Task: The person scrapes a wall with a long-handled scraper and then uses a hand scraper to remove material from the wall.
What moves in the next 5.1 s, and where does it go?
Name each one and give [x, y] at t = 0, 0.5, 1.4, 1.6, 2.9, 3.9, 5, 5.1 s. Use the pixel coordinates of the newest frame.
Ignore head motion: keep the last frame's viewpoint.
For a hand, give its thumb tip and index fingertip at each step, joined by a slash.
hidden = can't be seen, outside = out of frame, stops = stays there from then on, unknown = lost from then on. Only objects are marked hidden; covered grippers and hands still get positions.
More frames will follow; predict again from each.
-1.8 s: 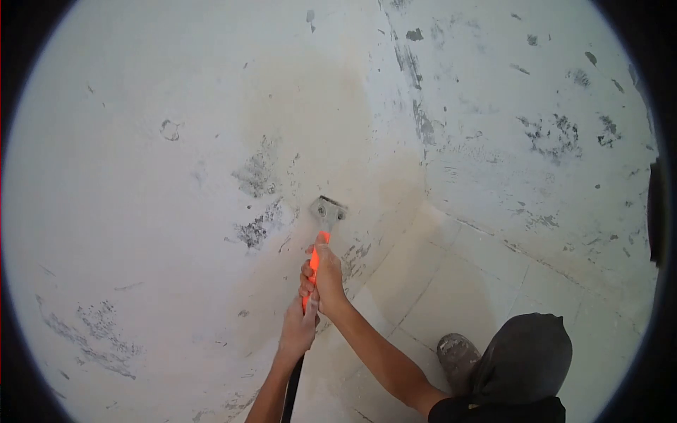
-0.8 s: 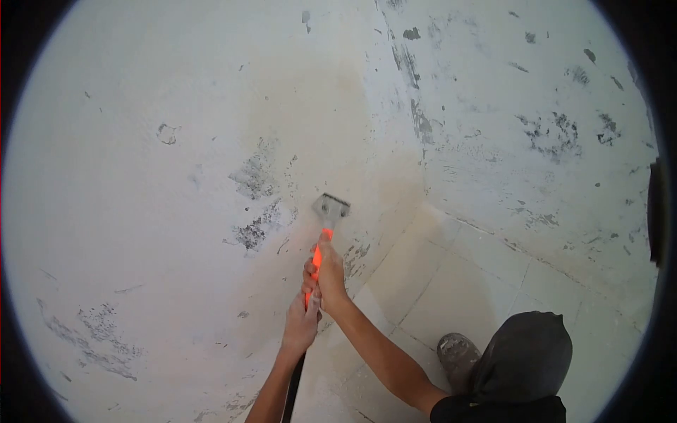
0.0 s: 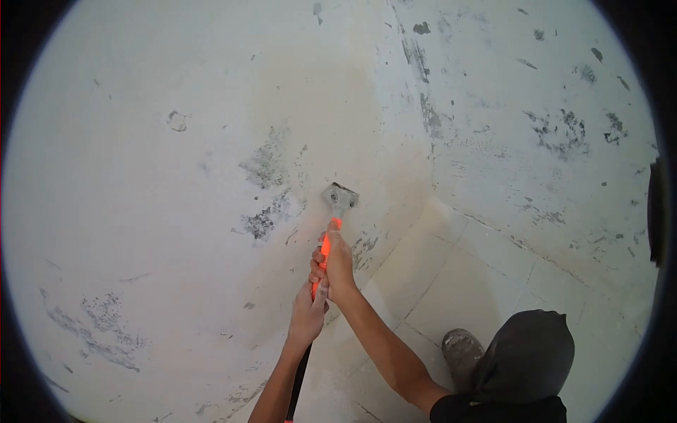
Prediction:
orange and black long-handled scraper: [322, 266] [323, 273] [331, 265] [338, 236] [342, 258] [355, 237] [358, 220] [351, 240]
left hand: [324, 280]/[324, 292] [327, 290]/[331, 298] [338, 276]/[339, 292] [338, 250]/[337, 267] [348, 267]/[351, 285] [362, 245]/[362, 265] [361, 232]/[361, 251] [355, 252]/[356, 268]
right hand: [334, 227]/[321, 244] [335, 232]/[324, 249] [345, 214]/[330, 235] [355, 196]/[338, 215] [348, 214]/[338, 233] [367, 191]/[353, 212] [369, 180]/[357, 196] [358, 200]/[347, 216]

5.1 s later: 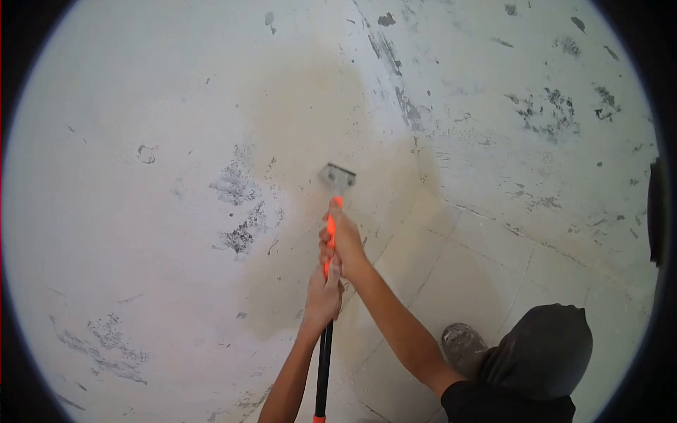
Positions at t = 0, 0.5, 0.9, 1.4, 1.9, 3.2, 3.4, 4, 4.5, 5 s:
orange and black long-handled scraper: [330, 245] [294, 272] [296, 304] [315, 280] [319, 284] [352, 256] [352, 252] [352, 256] [352, 252] [353, 243]
left hand: [335, 258]/[338, 273] [297, 288]/[305, 305] [302, 319]/[310, 331] [315, 295]/[317, 309] [320, 297]/[321, 312] [327, 367]/[329, 378] [325, 359]/[325, 366] [330, 362]/[333, 365] [334, 363]/[337, 364] [333, 353]/[336, 363]
right hand: [334, 205]/[325, 221] [293, 231]/[289, 248] [295, 269]/[291, 283] [326, 242]/[313, 257] [329, 246]/[316, 264] [366, 208]/[356, 219] [365, 208]/[356, 214] [360, 225]/[359, 222] [359, 233]/[369, 214] [359, 223]/[370, 203]

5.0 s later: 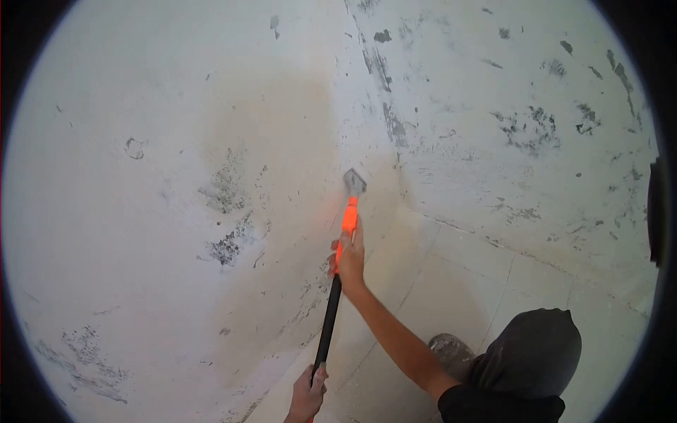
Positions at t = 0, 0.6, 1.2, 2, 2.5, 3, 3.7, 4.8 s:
orange and black long-handled scraper: [341, 256] [341, 240] [338, 246] [343, 230] [339, 234] [351, 229] [346, 246] [358, 235]
left hand: [323, 368]/[326, 379] [315, 356]/[319, 369] [312, 363]/[316, 372] [320, 354]/[324, 366] [319, 365]/[325, 375] [328, 351]/[333, 364] [316, 354]/[320, 368] [334, 345]/[337, 359]
right hand: [346, 236]/[357, 217] [347, 220]/[357, 205] [345, 221]/[356, 207] [351, 204]/[358, 189] [345, 210]/[354, 194] [358, 209]/[365, 195] [355, 224]/[363, 211] [366, 214]/[371, 201]

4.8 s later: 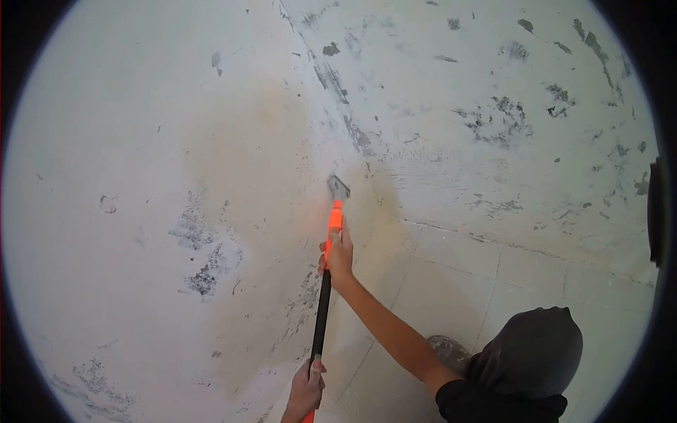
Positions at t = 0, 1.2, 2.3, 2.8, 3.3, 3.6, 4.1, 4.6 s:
orange and black long-handled scraper: [329, 253] [333, 244] [339, 229] [340, 219] [340, 207] [340, 203] [333, 185] [337, 202]
left hand: [317, 360]/[324, 372] [308, 338]/[312, 352] [317, 325]/[315, 344] [308, 320]/[306, 341] [303, 310]/[304, 333] [300, 307]/[301, 324] [283, 316]/[281, 316] [294, 347]/[285, 328]

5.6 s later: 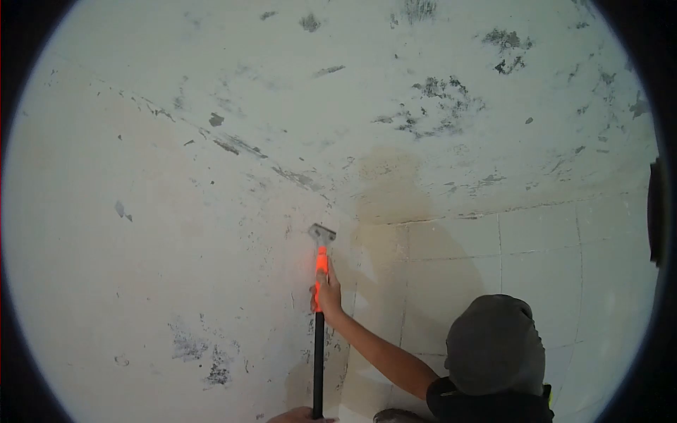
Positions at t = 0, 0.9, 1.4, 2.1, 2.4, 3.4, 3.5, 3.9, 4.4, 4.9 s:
orange and black long-handled scraper: [319, 294] [327, 279] [325, 298] [313, 323] [316, 312] [319, 318] [319, 317] [319, 317] [311, 340] [311, 343]
left hand: [333, 421]/[329, 419] [335, 402]/[327, 407] [335, 407]/[329, 414] [334, 420]/outside outside outside outside outside outside outside
right hand: [319, 271]/[326, 259] [329, 258]/[336, 247] [324, 274]/[333, 261] [311, 299]/[318, 285] [315, 290]/[322, 277] [319, 292]/[326, 279] [315, 294]/[322, 280] [314, 298]/[321, 286] [308, 322]/[315, 306] [306, 319]/[313, 303]

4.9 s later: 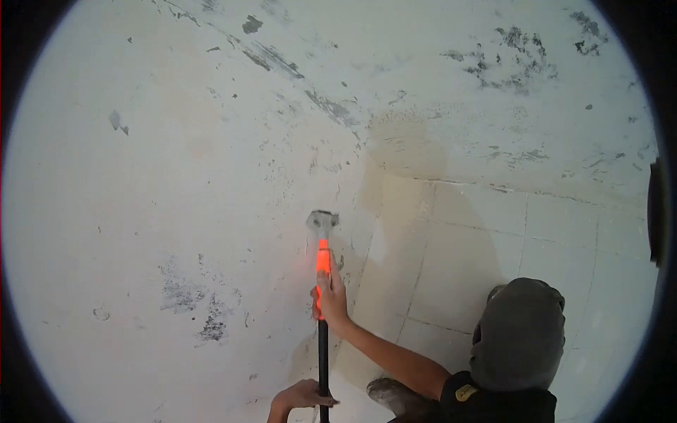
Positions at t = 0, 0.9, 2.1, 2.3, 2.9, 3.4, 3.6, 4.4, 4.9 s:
orange and black long-handled scraper: [322, 298] [318, 301] [320, 301] [322, 281] [324, 253] [327, 242] [330, 297] [353, 259] [346, 260]
left hand: [337, 404]/[325, 404] [337, 396]/[332, 396] [339, 388]/[332, 387] [336, 382]/[330, 383] [334, 372]/[330, 375] [335, 372]/[332, 376] [344, 398]/[334, 398] [353, 377]/[348, 372] [349, 386]/[345, 390]
right hand: [322, 270]/[330, 252] [317, 271]/[325, 251] [321, 270]/[328, 251] [322, 260]/[330, 243] [326, 232]/[332, 215] [330, 219]/[338, 204] [333, 269]/[340, 252] [356, 235]/[361, 222] [348, 230]/[355, 217]

